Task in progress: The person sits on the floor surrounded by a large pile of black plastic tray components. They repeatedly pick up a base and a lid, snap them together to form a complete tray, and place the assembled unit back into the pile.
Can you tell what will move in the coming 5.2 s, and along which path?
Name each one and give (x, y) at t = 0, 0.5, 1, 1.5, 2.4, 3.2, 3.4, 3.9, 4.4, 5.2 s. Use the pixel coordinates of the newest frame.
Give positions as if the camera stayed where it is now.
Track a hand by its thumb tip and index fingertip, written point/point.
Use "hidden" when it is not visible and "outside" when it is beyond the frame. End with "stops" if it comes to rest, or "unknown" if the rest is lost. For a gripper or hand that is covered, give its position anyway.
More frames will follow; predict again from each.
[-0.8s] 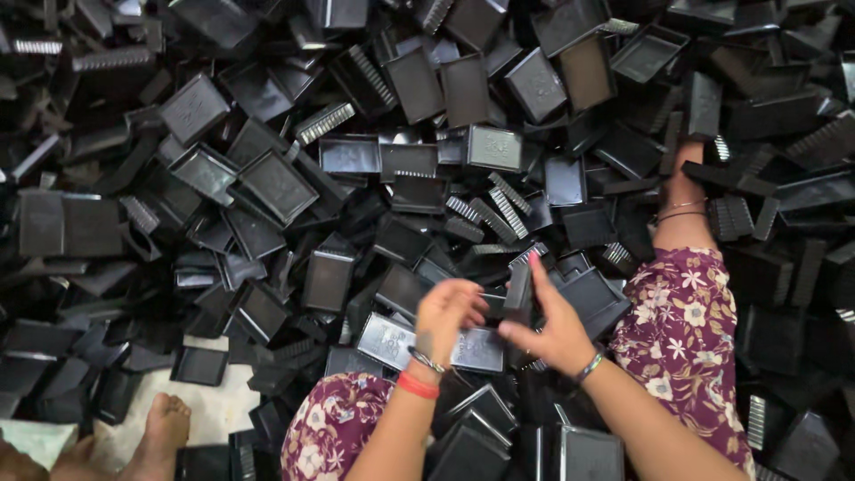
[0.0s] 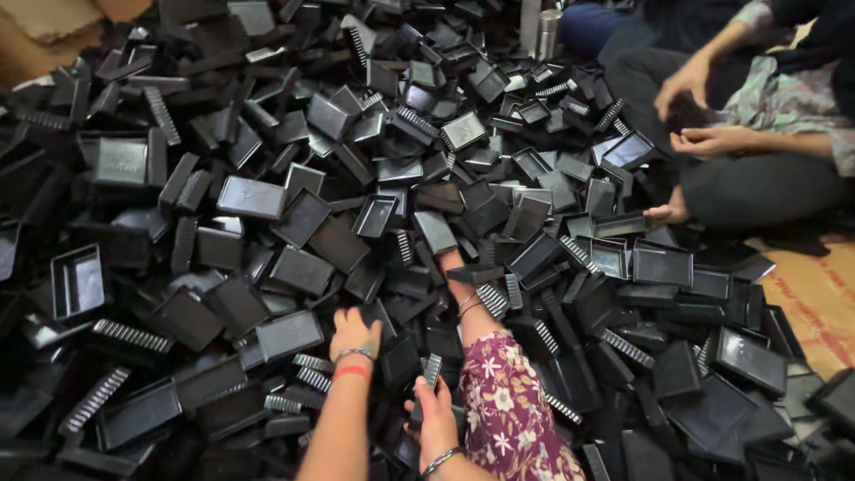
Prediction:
black ribbed plastic tray base: (425, 390) (404, 363) (349, 450) (366, 458) hidden hidden hidden hidden hidden hidden
black plastic tray lid: hidden (331, 364) (319, 450) (341, 465) hidden hidden hidden hidden hidden hidden
black ribbed plastic tray base: hidden hidden hidden hidden hidden (356, 444) (389, 420) (386, 405) (339, 457) (347, 459)
black plastic tray lid: hidden hidden hidden hidden hidden hidden (297, 347) (293, 356) (321, 459) (336, 463)
left hand: (380, 321)/(354, 306) (343, 369)/(317, 355) (327, 479)/(305, 435) (355, 466)/(332, 446) (361, 422)/(347, 403) (331, 401)/(332, 400) (313, 363)/(296, 332) (286, 370)/(273, 350) (333, 476)/(309, 437) outside/(328, 430)
right hand: (421, 378)/(427, 370) (389, 382)/(417, 344) outside/(352, 431) outside/(366, 433) (411, 392)/(396, 406) (354, 455)/(374, 370) (379, 397)/(387, 376) (379, 397)/(369, 377) (349, 468)/(334, 434) (366, 471)/(346, 438)

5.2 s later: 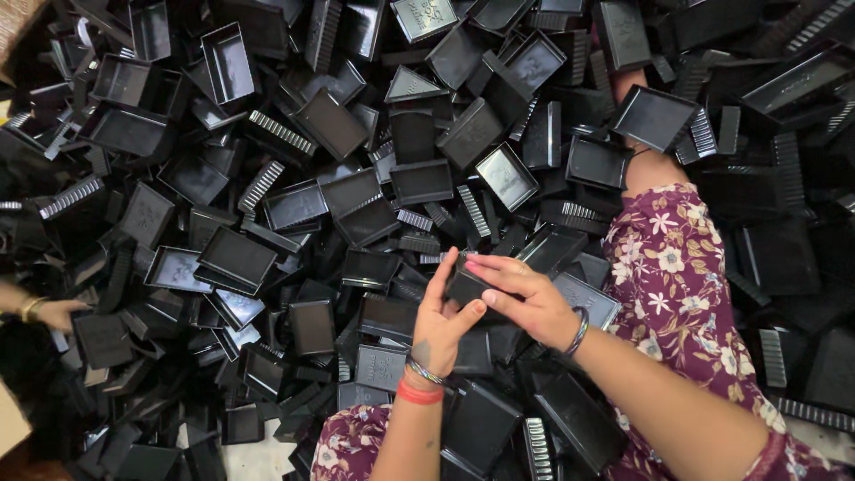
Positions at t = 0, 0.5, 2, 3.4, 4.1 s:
black ribbed plastic tray base: (472, 282) (475, 326) hidden hidden hidden
black plastic tray lid: (461, 283) (468, 328) hidden hidden hidden
left hand: (480, 307)/(454, 253) (449, 294)/(450, 289) (496, 202)/(482, 163) (481, 260)/(482, 243) (482, 206)/(457, 183)
right hand: (490, 296)/(472, 264) (503, 277)/(480, 269) (523, 220)/(538, 185) (557, 213)/(527, 228) (549, 212)/(541, 207)

